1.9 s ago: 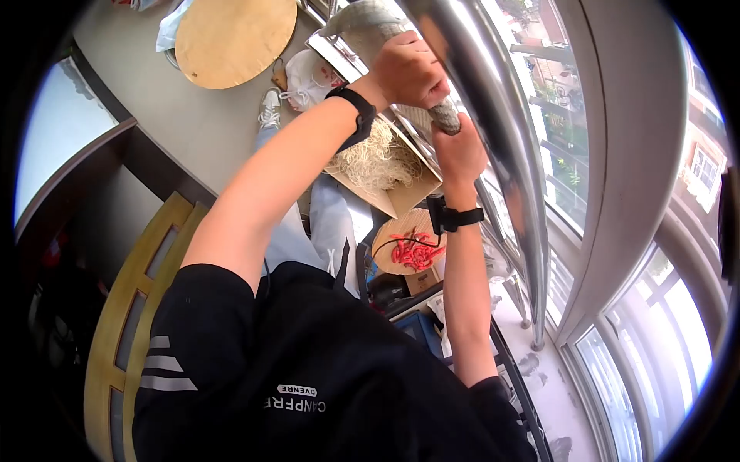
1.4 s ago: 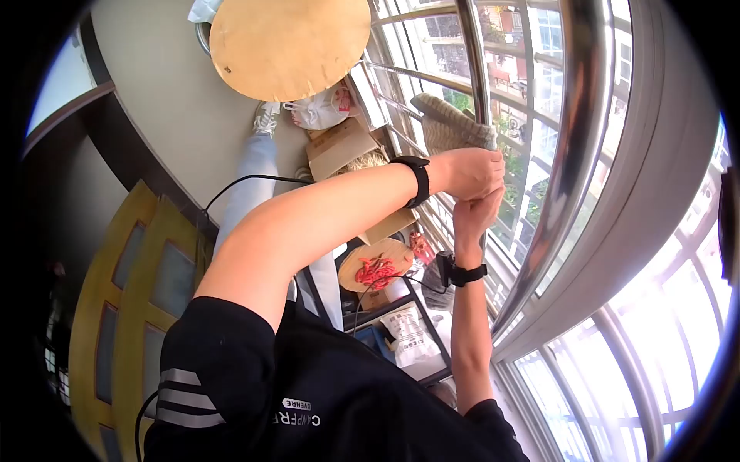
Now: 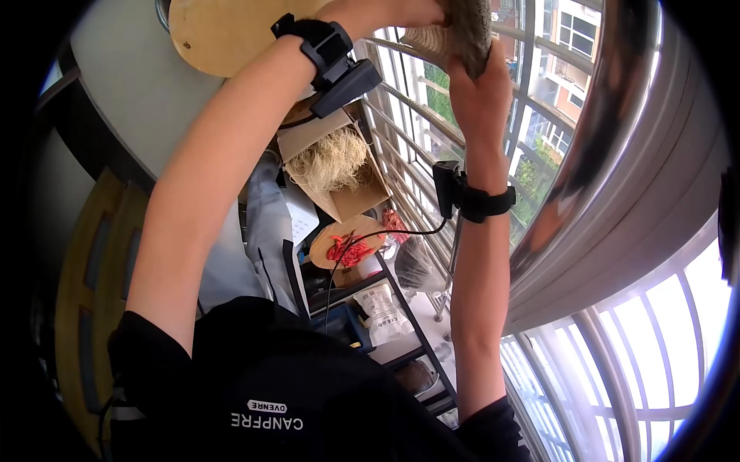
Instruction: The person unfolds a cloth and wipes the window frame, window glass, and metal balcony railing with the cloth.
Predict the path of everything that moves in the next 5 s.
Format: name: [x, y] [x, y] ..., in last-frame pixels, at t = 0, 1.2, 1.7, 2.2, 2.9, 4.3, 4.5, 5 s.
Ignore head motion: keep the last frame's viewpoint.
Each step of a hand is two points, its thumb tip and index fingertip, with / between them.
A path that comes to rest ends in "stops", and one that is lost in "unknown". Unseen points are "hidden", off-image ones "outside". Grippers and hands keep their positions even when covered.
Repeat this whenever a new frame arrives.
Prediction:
gray striped cloth: [465, 32] [457, 19] [456, 26] [454, 32] outside [444, 55] [436, 52] [436, 40]
left hand: [449, 13]/outside outside unknown
right hand: [452, 53]/[472, 43] [449, 34]/[459, 49] unknown

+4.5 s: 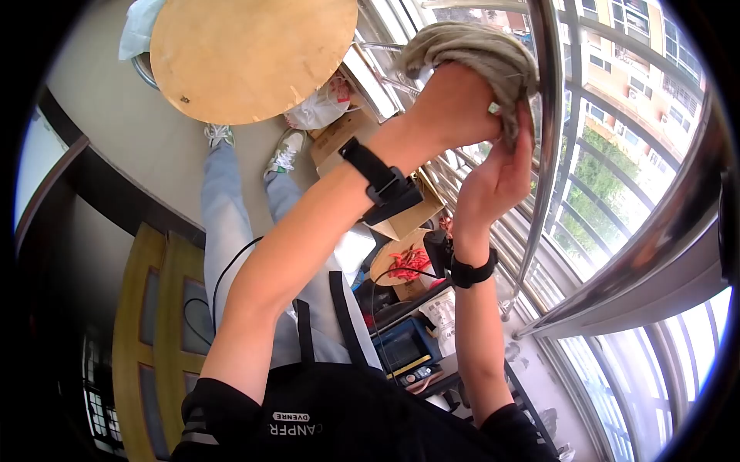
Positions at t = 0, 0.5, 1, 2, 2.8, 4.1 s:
gray striped cloth: [486, 55] [480, 39] [451, 30] [481, 148] [481, 105] [422, 146]
left hand: [497, 118]/[506, 97] [503, 94]/[504, 85] [463, 77]/[458, 75] [476, 199]/[487, 181] [496, 138]/[486, 135] [431, 185]/[433, 175]
right hand: [503, 138]/[517, 106] [501, 66]/[516, 72] [468, 41]/[468, 46] [494, 202]/[505, 191] [497, 123]/[499, 118] [445, 190]/[442, 182]

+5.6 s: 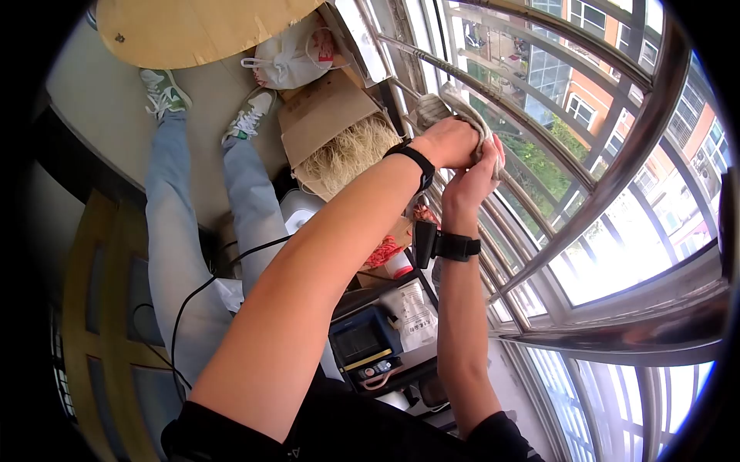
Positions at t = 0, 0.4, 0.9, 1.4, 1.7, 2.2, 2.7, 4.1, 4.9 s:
gray striped cloth: [462, 113] [474, 135] [572, 243] hidden hidden hidden hidden hidden hidden
left hand: [471, 155]/[466, 149] [456, 165]/[452, 160] [454, 250]/[490, 211] unknown
right hand: [490, 143]/[496, 134] [482, 197]/[484, 189] [663, 322]/[678, 304] unknown

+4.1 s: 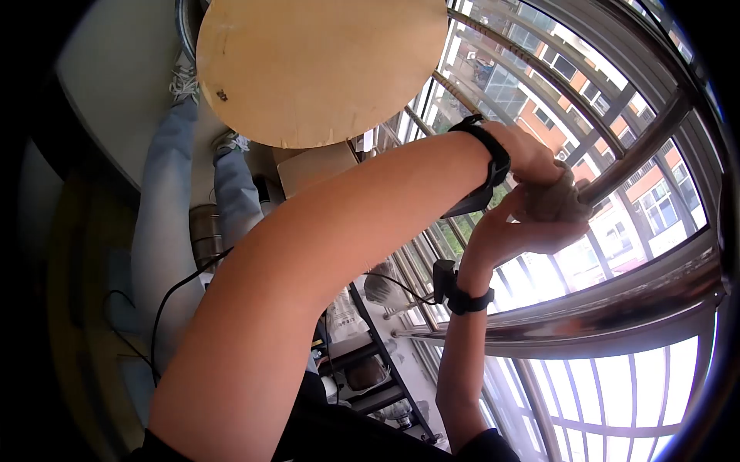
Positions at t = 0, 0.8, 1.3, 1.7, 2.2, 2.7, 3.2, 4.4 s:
gray striped cloth: [555, 199] [519, 157] [490, 116] [509, 215] [495, 201] [456, 165] [626, 134] [460, 238]
left hand: [557, 172]/[535, 172] [516, 136]/[512, 131] [477, 104]/[475, 101] [504, 230]/[520, 196] [487, 188]/[488, 177] [455, 158]/[454, 142] [621, 164]/[630, 135] [434, 259]/[442, 195]
right hand: [526, 191]/[561, 210] [513, 144]/[516, 138] [480, 111]/[483, 105] [489, 232]/[502, 215] [468, 186]/[479, 177] [435, 160]/[445, 151] [556, 151]/[577, 140] [402, 232]/[419, 192]

